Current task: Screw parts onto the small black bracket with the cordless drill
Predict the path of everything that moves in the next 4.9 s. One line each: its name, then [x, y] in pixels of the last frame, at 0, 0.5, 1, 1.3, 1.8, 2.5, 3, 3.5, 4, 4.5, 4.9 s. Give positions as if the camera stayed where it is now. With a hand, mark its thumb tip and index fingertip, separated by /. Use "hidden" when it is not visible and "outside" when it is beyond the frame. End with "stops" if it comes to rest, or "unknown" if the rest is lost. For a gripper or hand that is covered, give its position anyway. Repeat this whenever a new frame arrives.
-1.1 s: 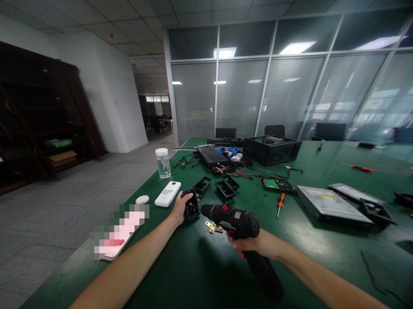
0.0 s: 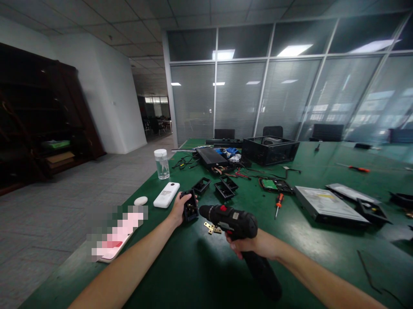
left hand: [191, 196]/[190, 194] [191, 196]/[190, 194] [190, 196]/[188, 195] [190, 198]/[187, 195] [189, 199]/[187, 196] [181, 190]/[188, 197] stops

